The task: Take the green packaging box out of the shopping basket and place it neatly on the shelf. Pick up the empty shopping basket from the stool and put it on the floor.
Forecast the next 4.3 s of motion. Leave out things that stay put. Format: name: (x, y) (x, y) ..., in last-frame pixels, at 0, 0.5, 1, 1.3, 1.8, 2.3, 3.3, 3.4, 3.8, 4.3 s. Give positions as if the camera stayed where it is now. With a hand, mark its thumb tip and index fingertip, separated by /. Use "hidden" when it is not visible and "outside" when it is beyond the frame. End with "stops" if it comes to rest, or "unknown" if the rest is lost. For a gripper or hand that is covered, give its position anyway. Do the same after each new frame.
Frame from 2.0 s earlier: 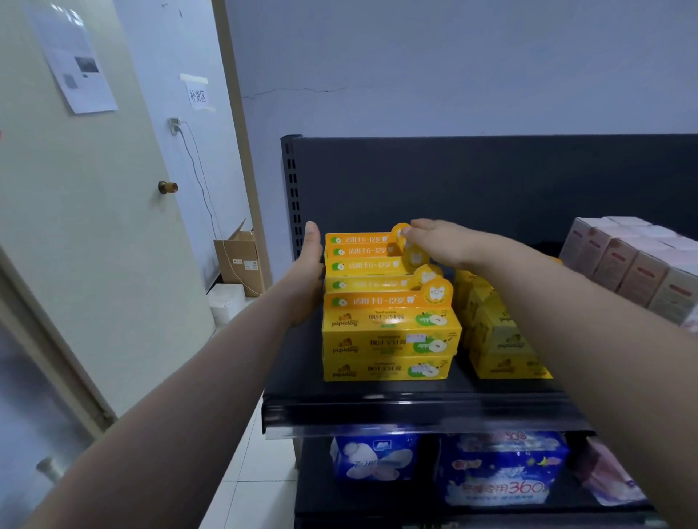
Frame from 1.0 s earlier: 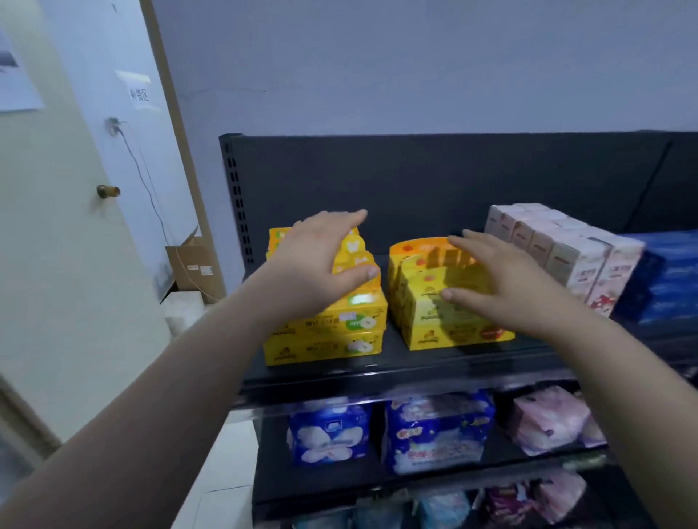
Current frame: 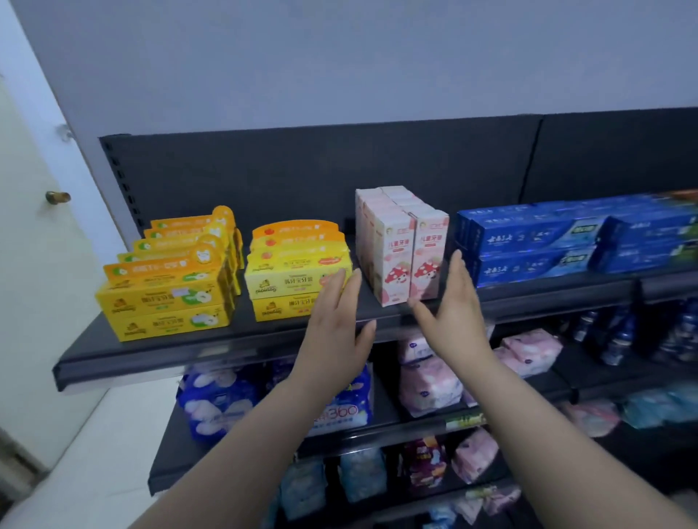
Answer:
left hand: (373, 315)/(358, 263) (404, 319)/(397, 273) (540, 335)/(534, 281) outside/(697, 300) outside unknown
right hand: (411, 297)/(459, 250) (418, 300)/(447, 256) (574, 346)/(599, 295) outside outside unknown

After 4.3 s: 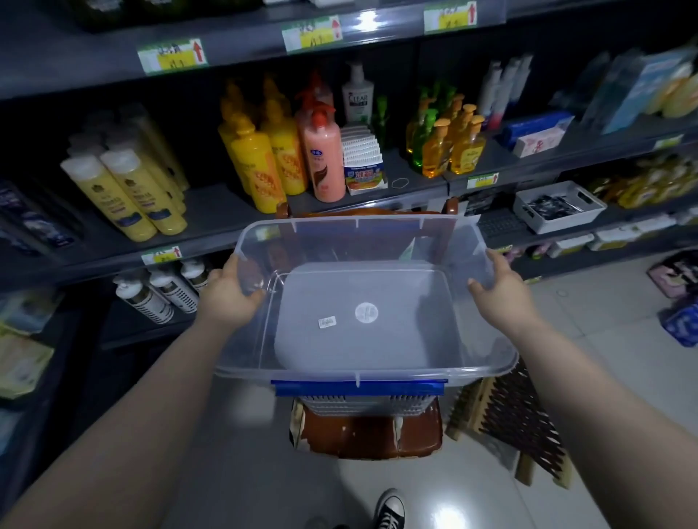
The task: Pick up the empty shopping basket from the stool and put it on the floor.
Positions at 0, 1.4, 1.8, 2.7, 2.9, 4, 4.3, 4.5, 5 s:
clear plastic bin with blue latches: (364, 303) outside outside outside outside hidden hidden hidden hidden
left hand: (262, 290)/(231, 254) (638, 437)/(636, 360) outside outside outside unknown
right hand: (471, 281)/(490, 249) outside unknown

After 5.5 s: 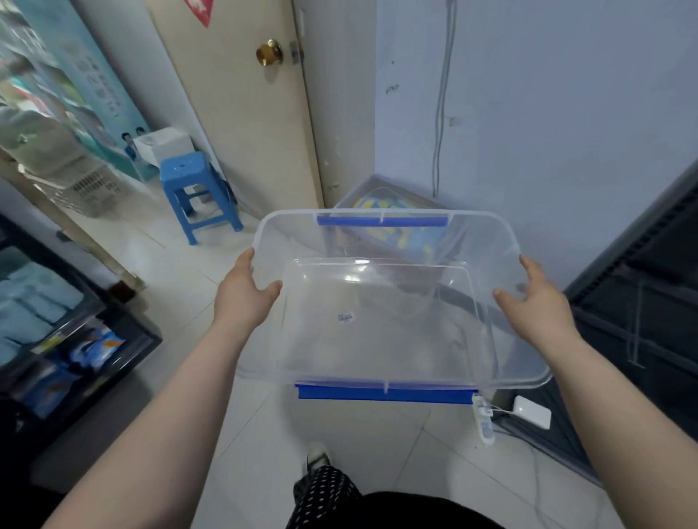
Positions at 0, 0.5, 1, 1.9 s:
clear plastic bin with blue latches: (388, 301) (377, 220) (384, 194) (399, 186)
left hand: (279, 278)/(248, 245) (303, 196)/(287, 174) (331, 169)/(324, 153) (364, 165)/(359, 155)
right hand: (495, 291)/(522, 257) (459, 223)/(485, 200) (445, 208)/(473, 193) (450, 200)/(475, 187)

